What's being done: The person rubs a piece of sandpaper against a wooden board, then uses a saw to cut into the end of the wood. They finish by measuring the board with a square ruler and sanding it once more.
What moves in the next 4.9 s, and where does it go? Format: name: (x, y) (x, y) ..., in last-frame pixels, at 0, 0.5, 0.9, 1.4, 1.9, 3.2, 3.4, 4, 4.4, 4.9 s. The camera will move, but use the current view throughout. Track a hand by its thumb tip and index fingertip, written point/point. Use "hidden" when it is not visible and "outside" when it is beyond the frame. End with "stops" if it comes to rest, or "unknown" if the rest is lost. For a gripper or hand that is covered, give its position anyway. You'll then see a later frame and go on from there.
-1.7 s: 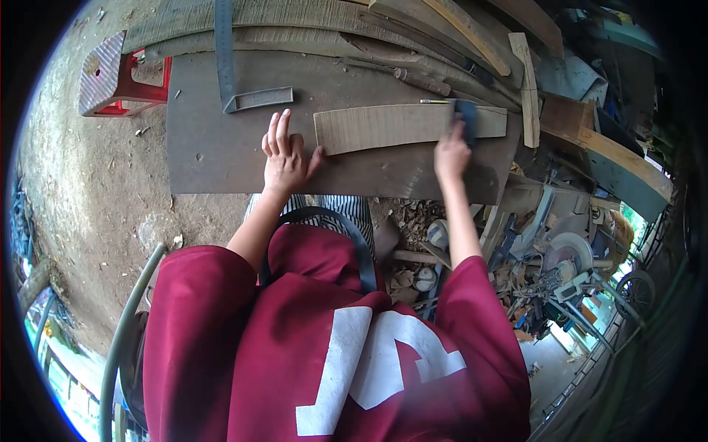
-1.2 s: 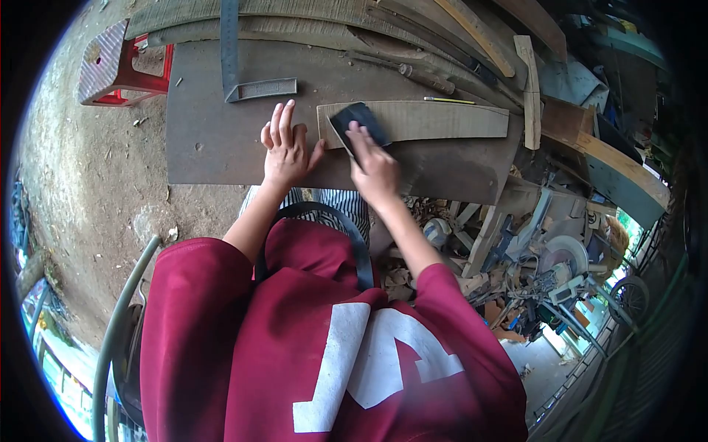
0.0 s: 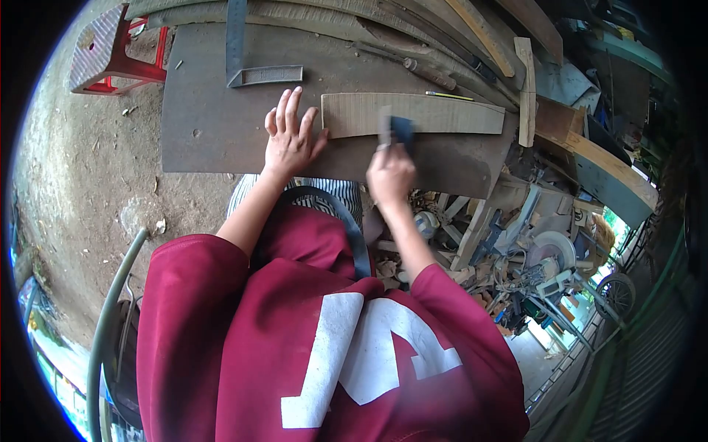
dark folded sandpaper: (397, 131) (349, 124) (426, 106) (501, 120) (491, 116) (480, 107) (503, 116) (425, 94) (481, 115) (406, 103)
right hand: (381, 150)/(391, 134) (343, 148)/(347, 124) (404, 116)/(417, 110) (487, 122)/(488, 120) (479, 124)/(484, 116) (470, 117)/(475, 106) (492, 121)/(498, 115) (425, 121)/(420, 100) (467, 122)/(475, 109) (405, 127)/(401, 109)

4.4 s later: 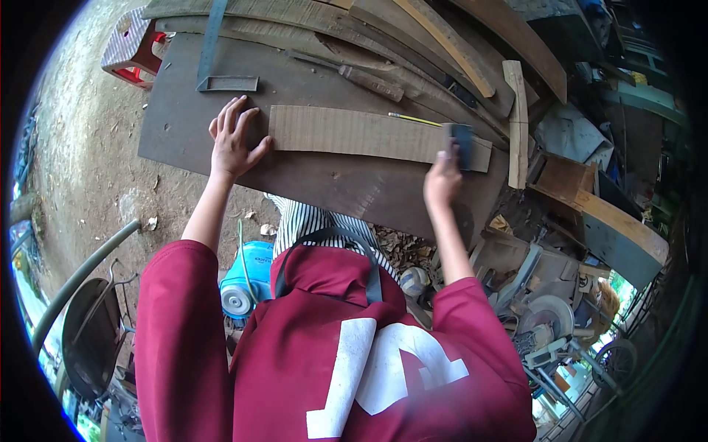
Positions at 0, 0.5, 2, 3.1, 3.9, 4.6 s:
wooden board: (378, 135) (386, 137) (415, 145) (432, 159) (424, 156) (434, 146)
dark folded sandpaper: (459, 146) (362, 123) (493, 229) stops
left hand: (266, 136)/(256, 107) (266, 134)/(256, 107) (324, 141)/(325, 90) (383, 171)/(389, 156) (382, 161)/(389, 146) (393, 150)/(402, 136)
right hand: (441, 154)/(453, 139) (362, 150)/(353, 127) (486, 227)/(486, 228) (487, 233)/(490, 236) (490, 233)/(479, 231) (488, 232)/(482, 231)

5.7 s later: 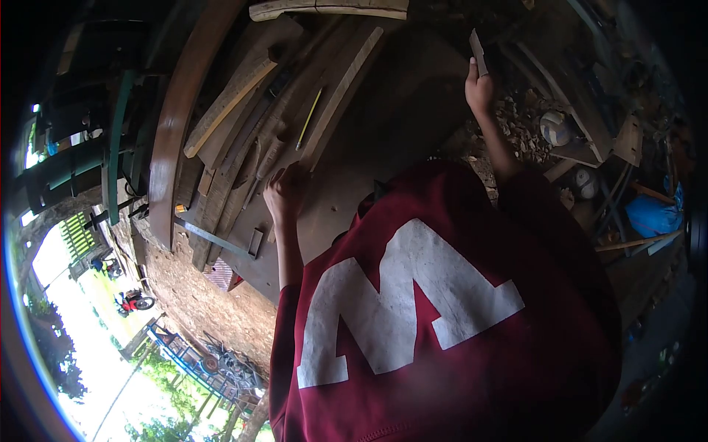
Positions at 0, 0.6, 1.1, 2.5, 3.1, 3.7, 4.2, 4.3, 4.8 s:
wooden board: (321, 130) (317, 120) (315, 119) (335, 125) (336, 125) (333, 130) (303, 182) (303, 190) (271, 184)
dark folded sandpaper: (478, 52) (478, 51) (478, 52) (476, 51) (475, 51) (464, 51) (368, 105) (357, 113) (357, 113)
left hand: (308, 175)/(299, 168) (301, 171)/(292, 160) (298, 169)/(287, 158) (330, 166)/(304, 151) (328, 169)/(297, 164) (339, 170)/(302, 160) (317, 226)/(269, 221) (313, 236)/(264, 232) (301, 230)/(262, 217)
right hand: (471, 59)/(474, 56) (470, 59)/(474, 53) (470, 59)/(473, 56) (468, 59)/(471, 62) (467, 59)/(471, 63) (460, 60)/(468, 59) (364, 102)/(386, 65) (348, 78)/(366, 64) (256, 89)/(270, 72)

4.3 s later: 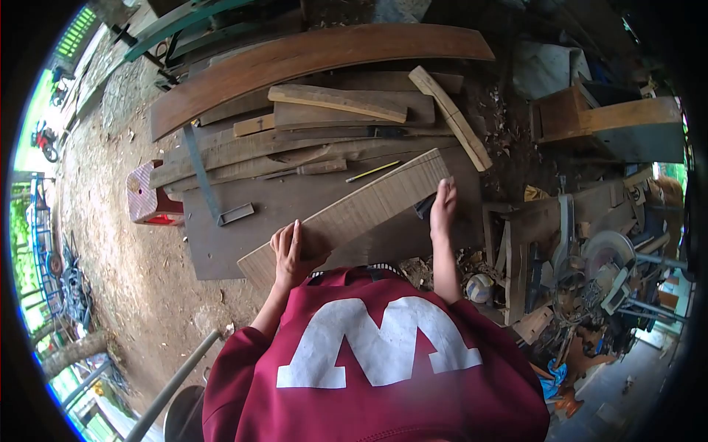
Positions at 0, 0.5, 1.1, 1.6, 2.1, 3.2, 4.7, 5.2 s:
wooden board: (348, 217) (353, 198) (309, 236) (256, 240) (175, 308) (138, 332) (280, 247) (274, 251)
hacksaw blade with black handle: (348, 135) (348, 135) (348, 135) (348, 135) (348, 135) (338, 147) (252, 253) (250, 253)
left hand: (322, 253)/(299, 222) (320, 242)/(302, 208) (266, 263)/(273, 265) (274, 275)/(255, 257) (191, 300)/(166, 296) (134, 351)/(129, 342) (228, 283)/(233, 278) (227, 283)/(233, 279)
right hand: (439, 180)/(445, 178) (439, 154)/(437, 146) (391, 213)/(387, 213) (292, 245)/(321, 232) (303, 203)/(285, 188) (368, 170)/(375, 164) (276, 247)/(282, 241) (288, 242)/(285, 242)

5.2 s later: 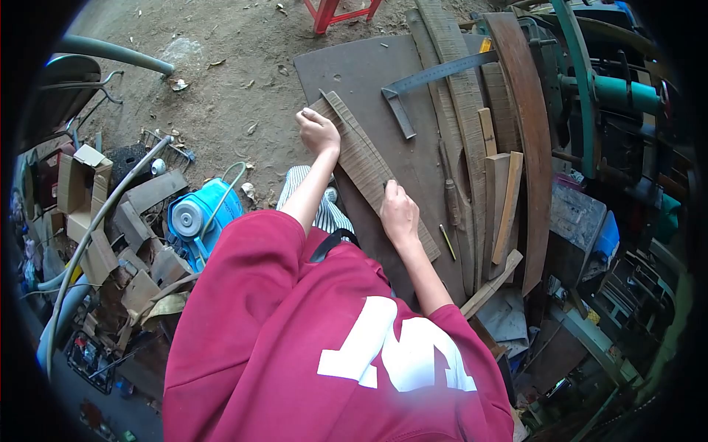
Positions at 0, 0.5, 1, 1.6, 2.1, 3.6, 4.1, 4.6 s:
wooden board: (368, 171) (367, 172) (372, 175) (374, 183) (375, 184) (397, 186) (454, 202) (509, 260)
hacksaw blade with black handle: (358, 139) (374, 167) (359, 140) (398, 208) (445, 257) (453, 204) hidden hidden
left hand: (305, 109)/(307, 112) (305, 108)/(309, 114) (304, 107)/(308, 115) (304, 105)/(306, 114) (304, 106)/(305, 114) (336, 85)/(332, 98) (470, 133)/(458, 128) (516, 267)/(507, 241)
right hand: (391, 194)/(392, 191) (405, 216)/(405, 211) (395, 195)/(395, 192) (422, 255)/(424, 251) (451, 301)/(456, 295) (465, 233)/(484, 230) (475, 167)/(475, 157) (518, 275)/(528, 261)

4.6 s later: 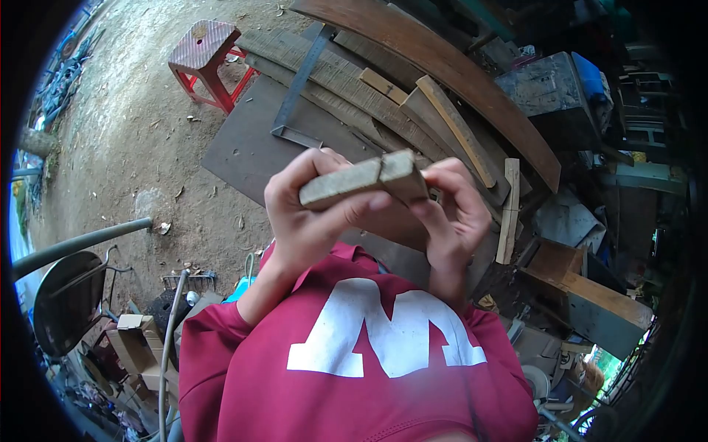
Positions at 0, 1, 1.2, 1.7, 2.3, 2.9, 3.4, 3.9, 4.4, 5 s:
wooden board: (376, 199) (293, 144) (348, 101) (290, 38) (377, 40) (407, 43) (425, 45) (517, 90) (431, 84) (304, 115)
hacksaw blade with black handle: hidden (392, 189) (394, 191) (453, 195) outside (344, 12) (355, 111) (421, 138) (327, 83) (342, 102)
left hand: (382, 200)/(348, 186) (146, 159)/(149, 97) (248, 75)/(231, 29) (298, 39)/(202, 16) (429, 75)/(338, 17) (507, 147)/(353, 24) (508, 146)/(313, 22) (532, 87)/(464, 18) outside unknown
right hand: (408, 203)/(420, 177) (428, 203)/(433, 197) (439, 209)/(441, 202) (454, 220)/(465, 223) (446, 204)/(451, 164) (444, 203)/(449, 172) (414, 214)/(413, 209) (452, 236)/(456, 226) (381, 195)/(398, 192) (401, 210)/(418, 213)

